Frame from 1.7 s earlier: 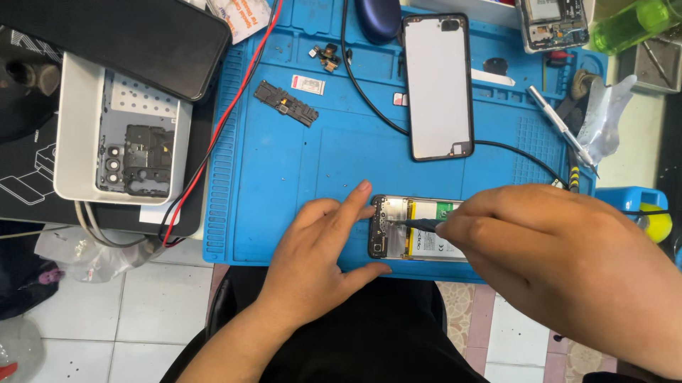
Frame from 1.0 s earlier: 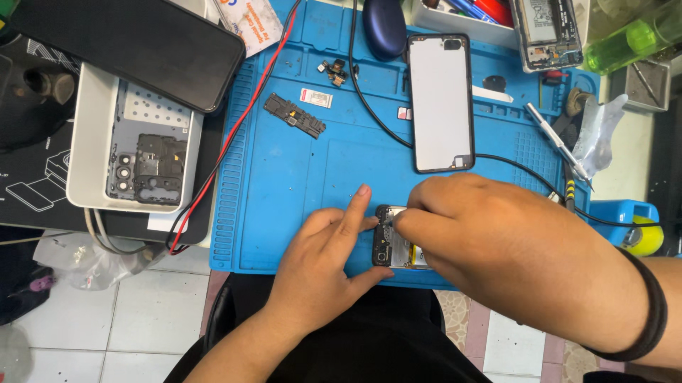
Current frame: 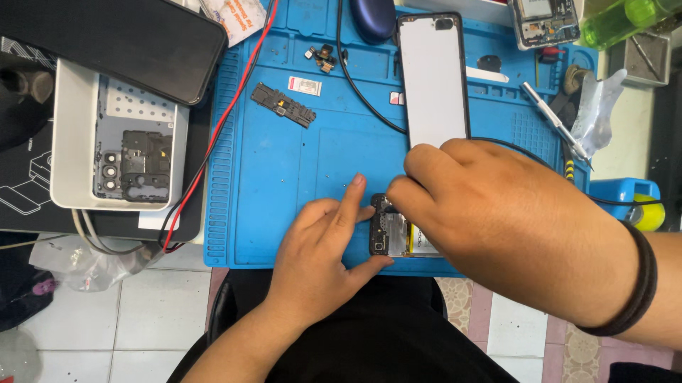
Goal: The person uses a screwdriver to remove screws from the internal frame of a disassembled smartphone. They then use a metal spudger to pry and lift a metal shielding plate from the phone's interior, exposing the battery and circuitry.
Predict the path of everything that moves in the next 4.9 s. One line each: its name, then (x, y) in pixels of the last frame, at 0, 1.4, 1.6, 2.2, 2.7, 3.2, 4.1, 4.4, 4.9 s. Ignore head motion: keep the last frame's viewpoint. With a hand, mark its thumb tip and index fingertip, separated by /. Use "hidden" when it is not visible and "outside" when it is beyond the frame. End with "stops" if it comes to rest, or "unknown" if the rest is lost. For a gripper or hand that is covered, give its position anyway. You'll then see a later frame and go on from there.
opened smartphone with exposed battery: (419, 240) (397, 239) (395, 240) (427, 220) (436, 214) (433, 216) (419, 206) (412, 204) (412, 202)
left hand: (389, 264)/(360, 175) (382, 247)/(346, 161) (378, 249)/(343, 157) (373, 259)/(345, 157) (375, 254)/(362, 154) (373, 246)/(361, 151) (356, 238)/(351, 149) (352, 235)/(348, 150) (348, 232)/(354, 154)
right hand: (426, 224)/(429, 208) (410, 228)/(423, 210) (404, 225)/(425, 212) (456, 169)/(450, 149) (423, 246)/(424, 230) (390, 266)/(389, 252) (379, 262)/(380, 248) (378, 263)/(375, 246) (380, 258)/(377, 242)

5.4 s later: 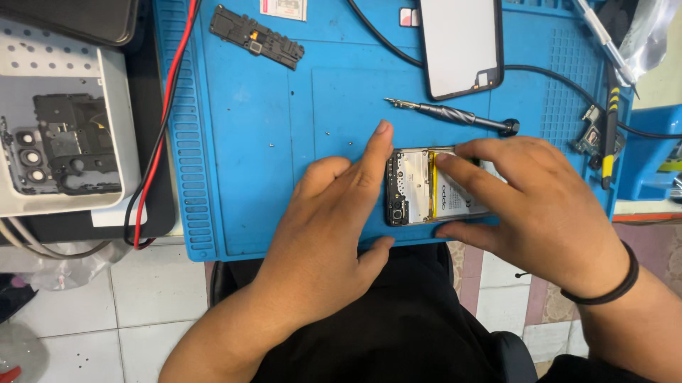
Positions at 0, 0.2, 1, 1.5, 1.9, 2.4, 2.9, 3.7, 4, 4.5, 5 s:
opened smartphone with exposed battery: (453, 191) (455, 196) (462, 181) (462, 175) (462, 176) (469, 192) (475, 189) (474, 188) (472, 189) stops
grey precision screwdriver: (452, 114) (452, 114) (452, 114) (452, 114) (452, 114) (452, 114) (452, 114) (450, 111) (453, 116) (485, 167) (480, 160)
metal shielding plate with black edge: (409, 186) (409, 186) (420, 173) (423, 171) (418, 169) (416, 184) stops
left hand: (392, 245)/(382, 128) (403, 248)/(385, 130) (413, 216)/(407, 190) (414, 207)/(407, 186) (409, 208)/(392, 179) (420, 242)/(389, 161) (421, 228)/(397, 143) (424, 229)/(393, 141) (418, 236)/(396, 145) (414, 222)/(393, 137) (412, 226)/(381, 137)
right hand: (447, 235)/(442, 163) (452, 232)/(434, 160) (467, 214)/(445, 160) (465, 207)/(444, 159) (458, 211)/(447, 154) (443, 230)/(448, 167) (457, 229)/(458, 175) (494, 146)/(483, 114) (487, 134)/(484, 114) (547, 185)/(537, 161) (527, 173)/(533, 156)

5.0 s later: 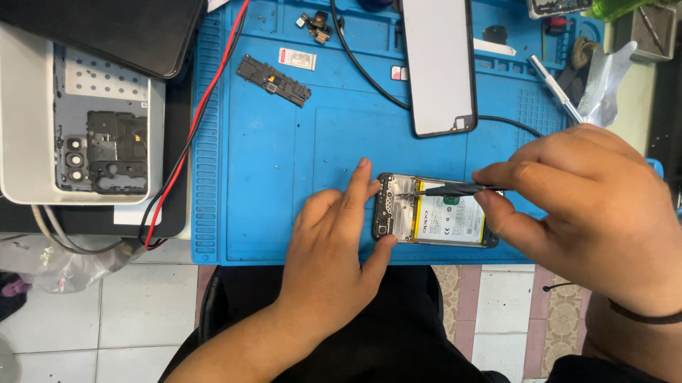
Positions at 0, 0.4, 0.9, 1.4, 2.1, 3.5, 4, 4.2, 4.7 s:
opened smartphone with exposed battery: (437, 212) (436, 210) (427, 222) (428, 226) (433, 218) (442, 209) stops
grey precision screwdriver: (453, 189) (439, 189) (411, 193) (398, 193) (413, 192) (442, 171) (421, 168) stops
left hand: (388, 243)/(361, 161) (388, 244)/(358, 161) (387, 243)/(357, 161) (388, 246)/(358, 166) (388, 246)/(358, 165) (407, 243)/(365, 160) stops
right hand: (483, 197)/(486, 182) (464, 197)/(466, 182) (457, 205)/(447, 194) (473, 203)/(404, 181) (455, 210)/(427, 178) (459, 178)/(472, 163) (449, 185)/(437, 141) (461, 184)/(420, 146) (448, 187)/(427, 153)

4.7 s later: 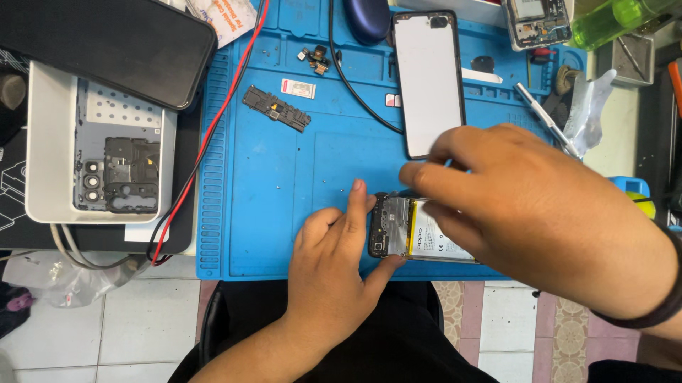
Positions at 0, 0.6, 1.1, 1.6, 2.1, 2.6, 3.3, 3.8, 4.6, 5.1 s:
opened smartphone with exposed battery: (426, 230) (435, 228) (440, 233) (437, 230) (417, 242) (426, 236) (419, 242) (434, 230) stops
grey precision screwdriver: (410, 193) (471, 188) (442, 223) (443, 205) (403, 210) (394, 206) (437, 201) (460, 194) hidden hidden
left hand: (398, 260)/(354, 181) (400, 252)/(365, 188) (387, 236)/(382, 219) (403, 263)/(349, 179) (400, 260)/(346, 179) (398, 262)/(343, 182) (398, 260)/(347, 180) (402, 260)/(349, 181) (398, 266)/(351, 183) (389, 266)/(352, 186)
right hand: (433, 208)/(413, 177) (492, 183)/(486, 174) (460, 235)/(459, 216) (464, 213)/(467, 197) (415, 228)/(448, 218) (442, 207)/(404, 188) (444, 238)/(409, 218) (475, 201)/(480, 184) (484, 214)/(429, 184) (456, 206)/(411, 184)

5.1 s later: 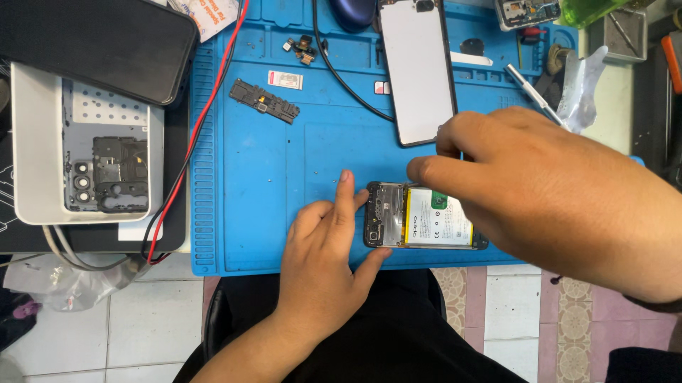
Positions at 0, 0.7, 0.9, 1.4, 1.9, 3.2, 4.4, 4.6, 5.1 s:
opened smartphone with exposed battery: (426, 217) (425, 215) (426, 215) (426, 215) (427, 214) (443, 176) (436, 217) (436, 216) (418, 213)
grey precision screwdriver: hidden (432, 187) (424, 182) (440, 174) (454, 169) hidden (447, 162) stops
metal shielding plate with black edge: (386, 215) (386, 215) (386, 215) (386, 215) (386, 215) (396, 151) (389, 212) stops
left hand: (384, 252)/(343, 172) (387, 249)/(334, 169) (387, 249)/(335, 169) (387, 248)/(337, 170) (388, 249)/(338, 172) (369, 244)/(324, 176) (386, 256)/(351, 179) (386, 255)/(354, 179) (370, 253)/(348, 172)
right hand: (446, 186)/(400, 167) (448, 183)/(444, 179) (437, 188)/(431, 172) (455, 179)/(448, 163) (468, 175)/(463, 159) (475, 186)/(457, 177) (445, 264)/(435, 207) (429, 235)/(423, 189) (392, 231)/(373, 171)

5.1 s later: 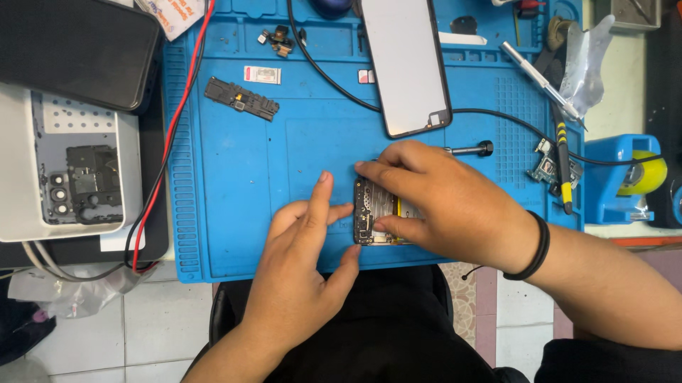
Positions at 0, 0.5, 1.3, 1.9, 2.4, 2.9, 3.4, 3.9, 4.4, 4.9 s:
opened smartphone with exposed battery: (405, 211) (413, 205) (403, 189) (397, 190) (396, 191) (393, 193) (397, 187) (402, 192) (410, 193) (425, 237)
metal shielding plate with black edge: (377, 204) (464, 163) (477, 143) stops
left hand: (358, 254)/(327, 171) (354, 238)/(328, 165) (354, 242)/(331, 164) (344, 233)/(325, 161) (352, 240)/(322, 159) (351, 241)/(319, 160) (348, 236)/(322, 164) (353, 247)/(314, 176) (369, 229)/(357, 180) (377, 258)/(381, 205)
right hand: (379, 230)/(356, 168) (477, 141)/(471, 120) (386, 260)/(371, 219) (387, 265)/(373, 226) (393, 263)/(377, 228) (392, 244)/(376, 225) (391, 252)/(379, 224) (419, 243)/(408, 161) (396, 233)/(447, 152) (465, 241)/(466, 210)

